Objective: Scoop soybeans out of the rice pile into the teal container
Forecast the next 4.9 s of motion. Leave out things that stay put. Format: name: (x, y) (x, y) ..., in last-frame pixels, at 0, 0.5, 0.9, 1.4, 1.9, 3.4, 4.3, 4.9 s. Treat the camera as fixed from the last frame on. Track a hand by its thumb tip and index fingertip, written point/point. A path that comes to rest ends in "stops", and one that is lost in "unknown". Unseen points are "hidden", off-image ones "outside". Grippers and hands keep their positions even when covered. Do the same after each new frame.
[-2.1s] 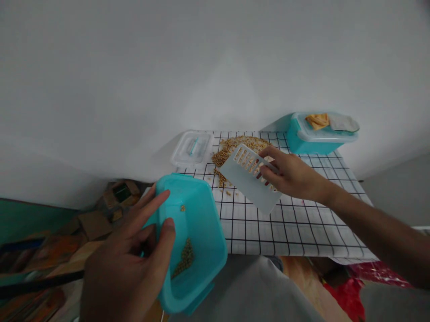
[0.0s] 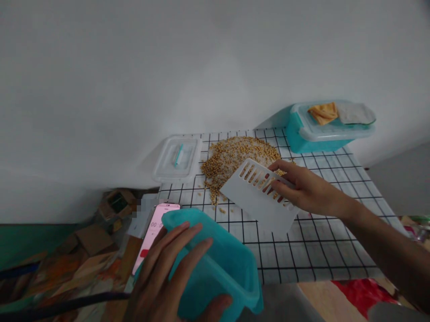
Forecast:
open teal plastic container: (210, 268) (206, 266) (203, 265) (204, 268) (206, 257) (204, 264) (206, 267) (201, 264)
white slotted plastic scraper: (261, 195) (236, 191) (226, 191) (227, 195) (229, 203) (204, 190) (240, 189) (243, 191)
right hand: (271, 183)/(267, 180) (247, 190)/(240, 181) (234, 193)/(229, 183) (234, 194)/(230, 185) (235, 195)/(228, 187) (212, 191)/(210, 182) (246, 184)/(240, 175) (252, 188)/(245, 177)

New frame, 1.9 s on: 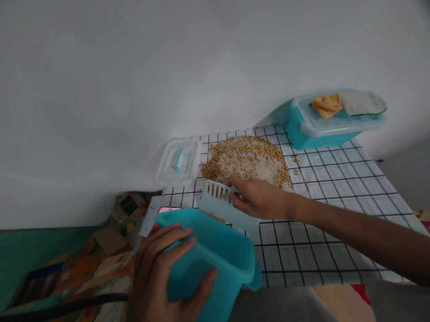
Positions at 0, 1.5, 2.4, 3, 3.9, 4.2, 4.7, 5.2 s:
open teal plastic container: (205, 265) (202, 272) (204, 275) (202, 270) stops
white slotted plastic scraper: (228, 207) (201, 195) (238, 192) (242, 195) (224, 196) (223, 200) (219, 199) (211, 211)
left hand: (203, 262)/(195, 243) (206, 261)/(197, 242) (220, 304)/(212, 243) (198, 304)/(178, 250) stops
right hand: (234, 198)/(227, 190) (210, 196)/(208, 187) (244, 188)/(238, 177) (251, 191)/(243, 179) (234, 203)/(231, 193) (233, 207)/(229, 196) (232, 208)/(226, 198) (230, 219)/(222, 212)

